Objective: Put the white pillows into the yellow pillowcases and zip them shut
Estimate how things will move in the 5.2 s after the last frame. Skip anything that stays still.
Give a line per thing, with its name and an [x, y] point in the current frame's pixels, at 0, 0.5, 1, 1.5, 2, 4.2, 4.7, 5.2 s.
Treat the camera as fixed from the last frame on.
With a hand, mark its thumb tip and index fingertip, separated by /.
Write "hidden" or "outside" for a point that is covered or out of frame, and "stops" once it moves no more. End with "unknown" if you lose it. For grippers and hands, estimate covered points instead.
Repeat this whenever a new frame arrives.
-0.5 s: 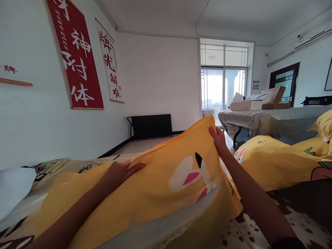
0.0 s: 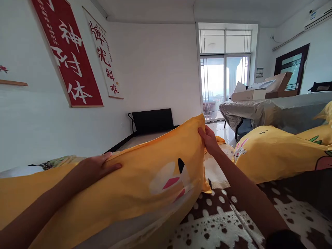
yellow rabbit-print pillowcase: [124, 190] [113, 182] [129, 187] [130, 188] [133, 192] [120, 171] [120, 172] [121, 170]
white pillow: [130, 228] [144, 220] [141, 214] [137, 214] [141, 218] hidden [138, 192] [135, 197]
left hand: [118, 160]/[108, 166] [203, 126]/[189, 125] [196, 121]/[184, 128] [189, 116]/[184, 124] [186, 118]/[182, 129] unknown
right hand: [200, 128]/[198, 128] [198, 126]/[197, 127] [198, 178]/[192, 167] [202, 191]/[199, 184] [199, 178]/[198, 172] [198, 190]/[192, 193] unknown

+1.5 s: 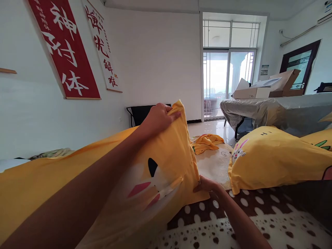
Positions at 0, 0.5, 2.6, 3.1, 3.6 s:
yellow rabbit-print pillowcase: [112, 194] [112, 201] [103, 172] [101, 175] [106, 170]
white pillow: [117, 225] [117, 233] hidden [121, 197] [121, 200]
left hand: [182, 114]/[176, 122] [178, 116]/[174, 129] unknown
right hand: [195, 194]/[193, 186] [192, 183]/[192, 175] [190, 195]/[184, 198] unknown

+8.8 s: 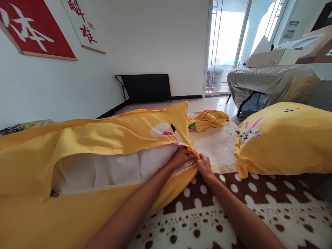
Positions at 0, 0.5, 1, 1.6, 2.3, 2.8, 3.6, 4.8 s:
yellow rabbit-print pillowcase: [104, 149] [107, 147] [107, 148] [106, 148] [107, 150] [95, 174] [149, 158] [172, 185]
white pillow: [109, 171] [109, 168] [109, 169] [111, 169] [109, 169] [106, 149] hidden [177, 150]
right hand: [195, 158]/[194, 159] [194, 157]/[193, 159] [193, 156]/[190, 157] [193, 155]/[190, 157] [191, 155]/[191, 158] [197, 160]/[195, 153] [151, 248]/[142, 240] [225, 169]/[224, 171]

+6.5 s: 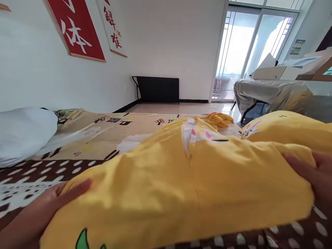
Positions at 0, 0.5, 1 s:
yellow rabbit-print pillowcase: [182, 183] [179, 183] [173, 182]
white pillow: [187, 137] [183, 139] [176, 143]

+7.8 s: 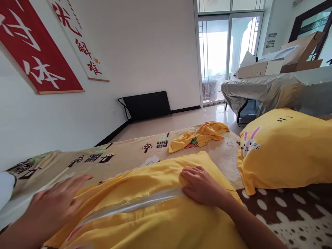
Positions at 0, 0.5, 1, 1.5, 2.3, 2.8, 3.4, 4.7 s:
yellow rabbit-print pillowcase: [153, 207] [147, 208] [143, 213] [148, 209] [155, 219] [161, 211] [162, 210] [152, 195]
white pillow: [143, 203] [146, 201] [146, 202] [140, 207] [138, 200] [137, 209] [136, 213] [131, 214]
left hand: [75, 193]/[91, 179] [202, 217]/[200, 215] [206, 212]/[207, 192] [210, 198]/[209, 200] [207, 189]/[208, 187] [204, 165]/[207, 159] [208, 172]/[210, 162] [206, 174]/[210, 172]
right hand: [185, 188]/[180, 178] [199, 174]/[194, 174] [207, 174]/[200, 169] [204, 170]/[199, 167] [204, 165]/[201, 157] [211, 161]/[204, 157] [206, 161]/[202, 157] [205, 161]/[200, 158]

